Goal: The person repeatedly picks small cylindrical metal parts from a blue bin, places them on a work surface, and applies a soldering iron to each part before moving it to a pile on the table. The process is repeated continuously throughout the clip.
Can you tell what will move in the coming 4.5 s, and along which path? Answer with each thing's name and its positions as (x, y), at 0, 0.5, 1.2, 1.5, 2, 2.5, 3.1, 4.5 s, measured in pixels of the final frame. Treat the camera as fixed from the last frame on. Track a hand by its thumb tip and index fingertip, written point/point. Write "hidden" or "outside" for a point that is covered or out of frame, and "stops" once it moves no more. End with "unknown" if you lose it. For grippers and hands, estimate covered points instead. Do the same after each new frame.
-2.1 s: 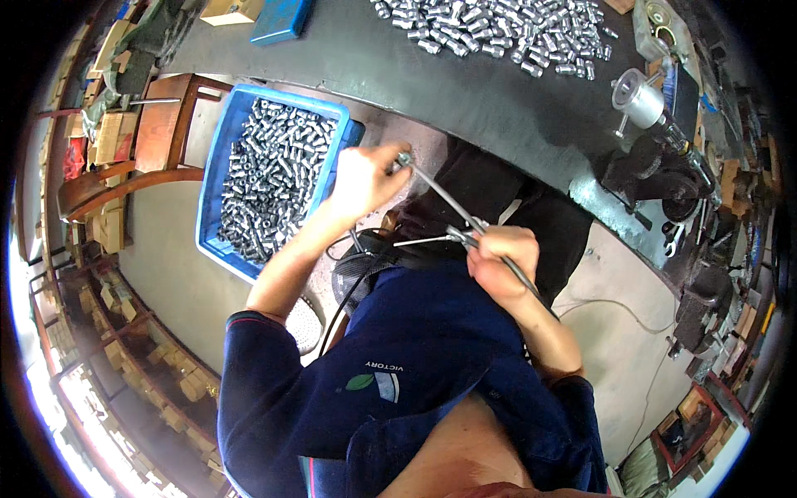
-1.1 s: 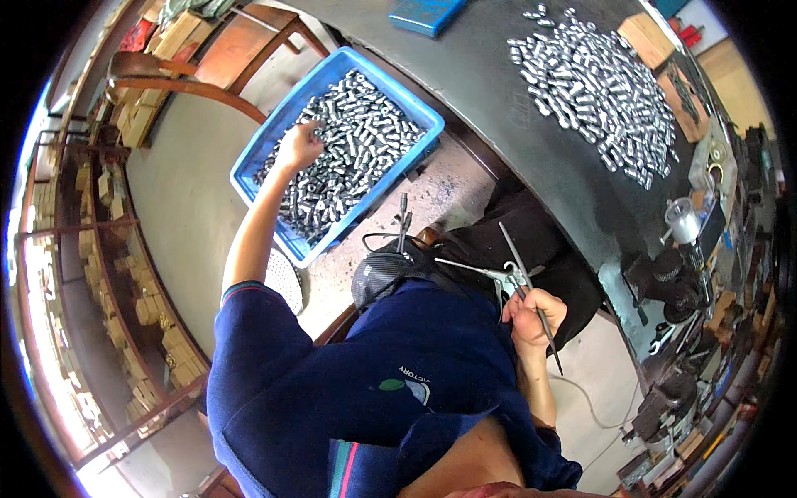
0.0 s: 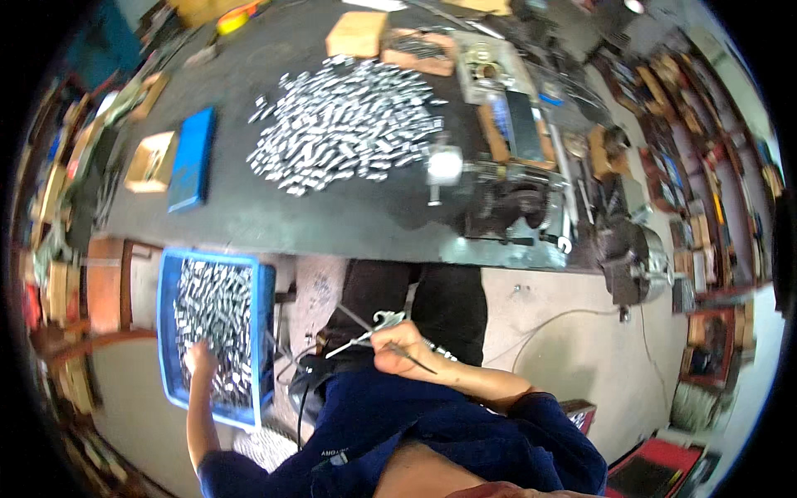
long slender metal file: (387, 339) (397, 331) (392, 327) (394, 326) (403, 316) (396, 343) (364, 331) (383, 310)
small corded inspection light: (371, 336) (370, 331) (369, 325) (373, 324) (382, 320) (377, 352) (332, 330) (354, 312)
small cylindrical metal fitting: hidden (301, 312) (347, 321) (348, 316) (341, 301) (321, 300) (330, 315) (322, 285)
left hand: (209, 353)/(207, 346) (286, 307)/(285, 296) (349, 310)/(348, 318) (357, 317)/(355, 310) (347, 309)/(347, 297) (324, 308)/(323, 291) (328, 315)/(327, 301) (328, 288)/(325, 272)
right hand: (377, 355)/(398, 356) (377, 348)/(401, 346) (377, 343)/(400, 335) (375, 342)/(400, 337) (395, 325)/(415, 333) (391, 358)/(416, 357) (350, 336)/(365, 341) (367, 322)/(384, 327)

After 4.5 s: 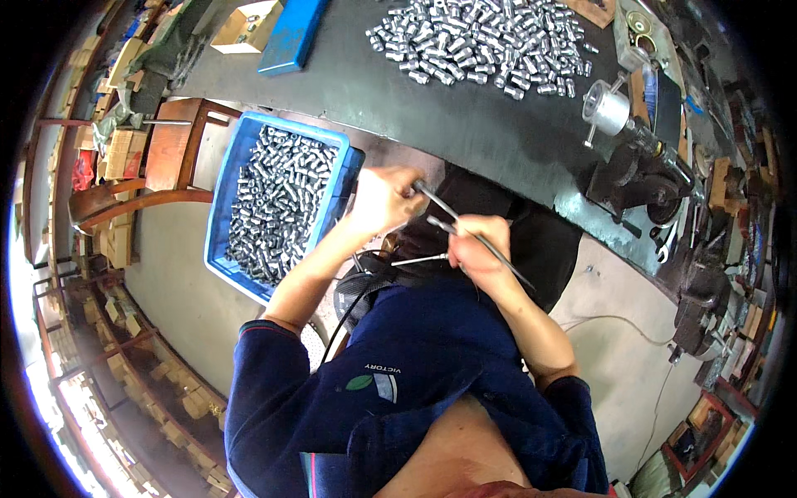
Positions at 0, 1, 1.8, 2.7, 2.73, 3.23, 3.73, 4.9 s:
long slender metal file: (477, 235) (509, 253) (490, 243) (482, 239) (483, 240) (487, 245) (484, 254) (481, 272)
small corded inspection light: (445, 227) (459, 257) (464, 254) (464, 247) (464, 247) (469, 244) (456, 247) (461, 281)
small cylindrical metal fitting: (415, 187) (464, 234) (467, 234) hidden hidden hidden hidden hidden
small cylindrical metal fitting: hidden hidden hidden hidden hidden hidden (424, 232) (400, 199)
left hand: (420, 192)/(422, 173) (467, 230)/(471, 235) (468, 228)/(472, 235) (264, 240)/(262, 232) (268, 244)/(264, 235) (271, 203)/(275, 201) (427, 245)/(433, 229) (404, 207)/(407, 190)
right hand: (455, 243)/(470, 255) (479, 252)/(492, 268) (466, 257)/(488, 266) (490, 252)/(503, 262) (489, 252)/(502, 263) (484, 254)/(497, 268) (464, 268)/(482, 273) (469, 292)/(498, 298)

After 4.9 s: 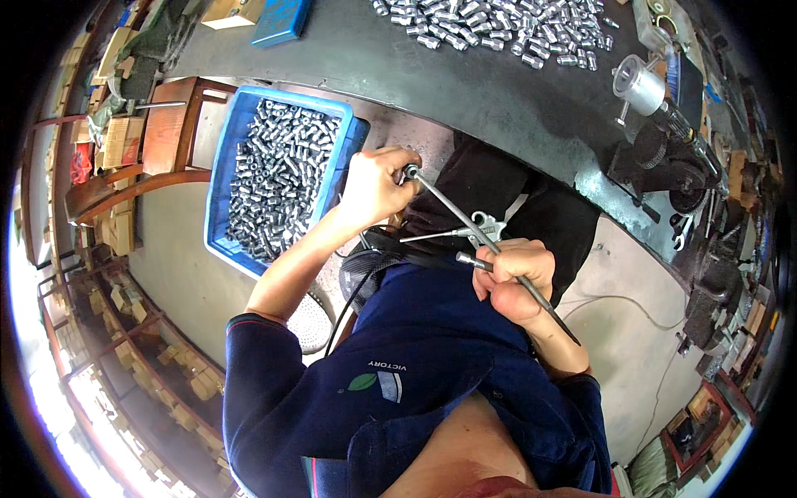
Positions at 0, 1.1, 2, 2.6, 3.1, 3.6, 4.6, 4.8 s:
long slender metal file: (498, 254) (500, 253) (505, 250) (500, 245) (503, 245) (502, 246) (493, 237) (494, 240)
small corded inspection light: (477, 263) (478, 253) (487, 253) (482, 246) (485, 245) (481, 246) (464, 225) (465, 225)
small cylindrical metal fitting: (410, 172) (399, 91) hidden hidden hidden hidden hidden hidden
small cylindrical metal fitting: hidden hidden hidden hidden hidden (284, 160) (433, 208) (436, 209)
left hand: (413, 180)/(417, 162) (413, 92)/(407, 82) (251, 155)/(246, 141) (264, 205)/(259, 204) (264, 210)/(259, 207) (292, 172)/(296, 163) (415, 180)/(439, 214) (419, 183)/(437, 216)
right hand: (486, 276)/(516, 282) (484, 270)/(512, 276) (490, 266)/(514, 277) (485, 263)/(509, 271) (491, 263)/(511, 273) (483, 263)/(508, 272) (465, 259)/(497, 253) (469, 253)/(498, 251)

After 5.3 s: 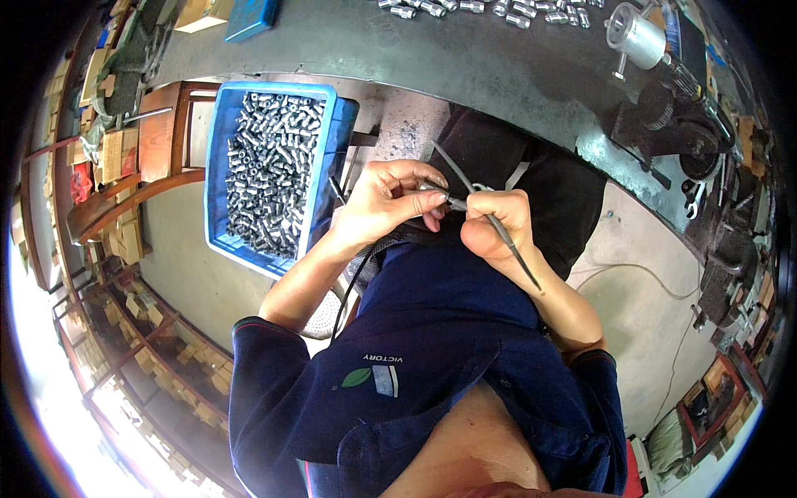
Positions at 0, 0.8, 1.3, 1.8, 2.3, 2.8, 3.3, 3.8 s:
long slender metal file: (488, 214) (493, 247) (475, 207) (488, 227) (487, 199) (487, 187) (513, 218) (528, 200)
small corded inspection light: (457, 204) (462, 252) (432, 202) (454, 227) (438, 189) (449, 180) (488, 219) (501, 194)
small cylindrical metal fitting: (433, 189) (404, 169) (402, 168) (392, 146) (415, 161) (406, 131) (353, 23) hidden
left hand: (442, 196)/(447, 189) (407, 177)/(408, 159) (406, 177)/(408, 155) (396, 154)/(396, 136) (413, 170)/(418, 149) (407, 135)/(408, 118) (361, 25)/(356, 14) (404, 9)/outside
right hand: (465, 228)/(490, 230) (479, 273)/(512, 270) (449, 220)/(471, 223) (473, 247)/(509, 247) (456, 212)/(477, 221) (465, 201)/(487, 210) (491, 238)/(516, 245) (509, 220)/(529, 231)

